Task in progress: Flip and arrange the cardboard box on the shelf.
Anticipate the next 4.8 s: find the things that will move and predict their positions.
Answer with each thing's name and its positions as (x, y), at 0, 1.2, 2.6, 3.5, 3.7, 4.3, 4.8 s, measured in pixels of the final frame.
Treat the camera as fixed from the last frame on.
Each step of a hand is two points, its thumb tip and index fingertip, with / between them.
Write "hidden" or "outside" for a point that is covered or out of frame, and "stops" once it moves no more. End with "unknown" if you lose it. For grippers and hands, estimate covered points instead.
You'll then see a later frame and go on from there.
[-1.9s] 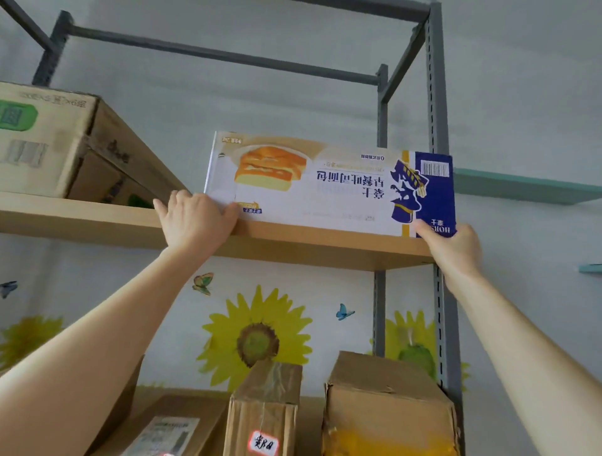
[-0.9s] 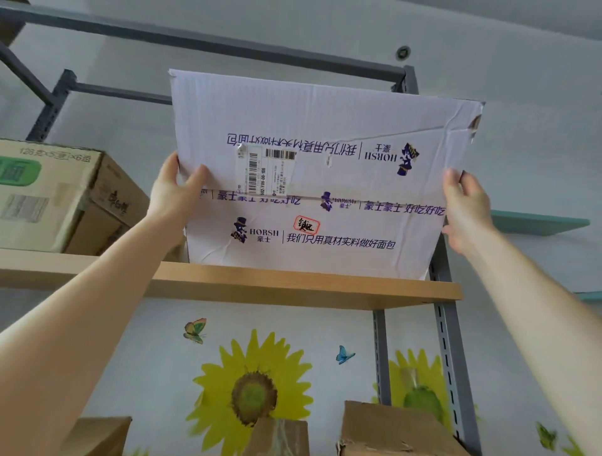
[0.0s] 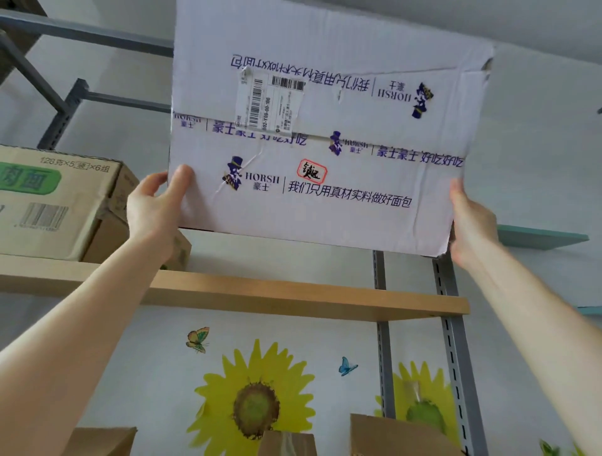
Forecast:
white and blue bread carton: (325, 132) (322, 230) (367, 240) stops
large brown instant noodle carton: (66, 207) (66, 207) outside outside outside outside outside
left hand: (182, 164)/(175, 171) (230, 192)/(204, 203) outside outside outside outside unknown
right hand: (450, 175)/(441, 205) (433, 220)/(437, 217) (66, 224)/(114, 223) (14, 173)/(71, 187) outside outside outside

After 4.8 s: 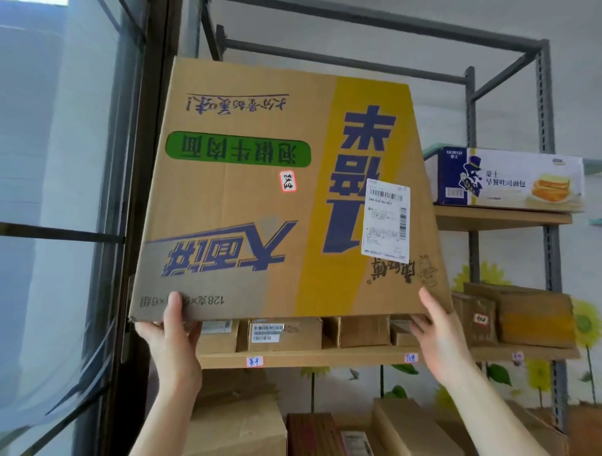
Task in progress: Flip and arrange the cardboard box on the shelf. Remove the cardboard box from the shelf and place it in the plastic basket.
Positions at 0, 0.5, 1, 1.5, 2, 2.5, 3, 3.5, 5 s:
large brown instant noodle carton: (292, 193) (297, 178) (290, 137) (292, 148) (284, 157) (288, 189) stops
left hand: (171, 298)/(145, 297) (175, 260)/(130, 245) (181, 155)/(155, 139) (203, 162)/(182, 144) (202, 169)/(180, 157) (221, 219)/(199, 202) (210, 325)/(193, 317) (187, 338)/(173, 333) (264, 312)/(260, 327)
right hand: (415, 292)/(417, 286) (427, 268)/(443, 250) (398, 157)/(405, 141) (386, 169)/(393, 158) (362, 178)/(371, 165) (362, 198)/(370, 186) (259, 333)/(256, 324) (229, 340)/(227, 340) (303, 307)/(310, 314)

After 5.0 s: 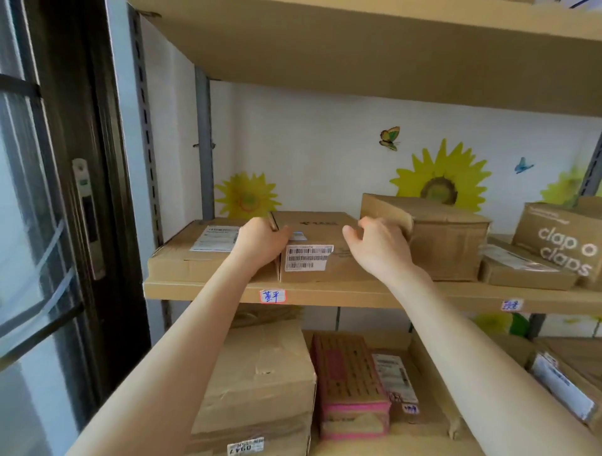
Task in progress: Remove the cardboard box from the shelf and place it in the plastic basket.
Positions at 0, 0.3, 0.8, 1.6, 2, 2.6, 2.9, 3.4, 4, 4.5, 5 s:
square cardboard box with barcode stickers: (315, 246) (322, 239) (334, 165) (361, 198) outside outside outside outside outside outside outside
left hand: (287, 226)/(281, 247) (296, 203)/(299, 218) (280, 168)/(271, 171) (308, 212)/(303, 206) outside/(584, 325) outside outside outside outside outside outside
right hand: (349, 221)/(357, 232) (337, 215)/(336, 231) (317, 210)/(351, 173) (442, 236)/(436, 223) outside unknown

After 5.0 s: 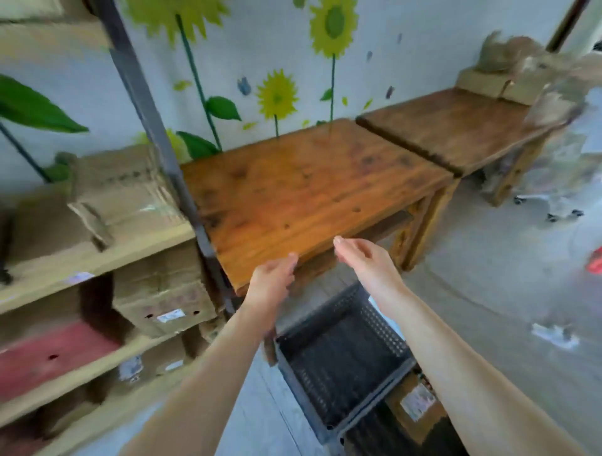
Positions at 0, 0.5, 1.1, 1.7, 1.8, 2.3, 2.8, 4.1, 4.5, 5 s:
left hand: (295, 252)/(296, 264) outside unknown
right hand: (334, 237)/(333, 252) outside unknown

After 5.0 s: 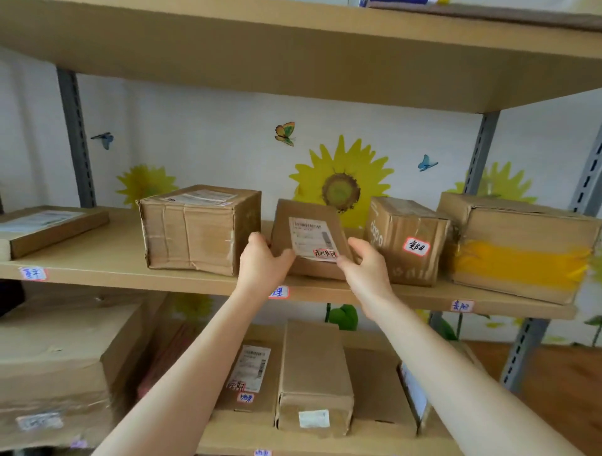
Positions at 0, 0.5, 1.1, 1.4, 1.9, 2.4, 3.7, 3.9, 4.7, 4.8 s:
small flat cardboard box with red-marked label: (312, 239) (313, 243) outside hidden hidden outside hidden hidden hidden hidden
left hand: (288, 247)/(272, 244) (265, 262)/(255, 264) outside outside outside outside outside outside (378, 240)/(376, 255) (379, 235)/(378, 248)
right hand: (339, 253)/(342, 235) (353, 284)/(361, 261) unknown

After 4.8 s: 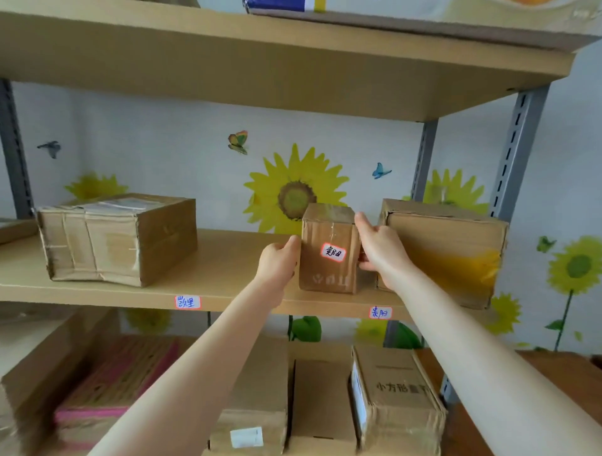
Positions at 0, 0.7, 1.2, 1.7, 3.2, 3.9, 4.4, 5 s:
narrow 'clap o claps' cardboard box: (329, 248) (304, 195) (295, 213) (319, 228) hidden hidden hidden hidden
left hand: (297, 239)/(296, 253) (251, 202)/(265, 202) (253, 213)/(257, 194) (284, 216)/(289, 203) unknown
right hand: (355, 210)/(349, 240) (328, 194)/(320, 210) (322, 222)/(313, 219) (351, 235)/(330, 240) unknown

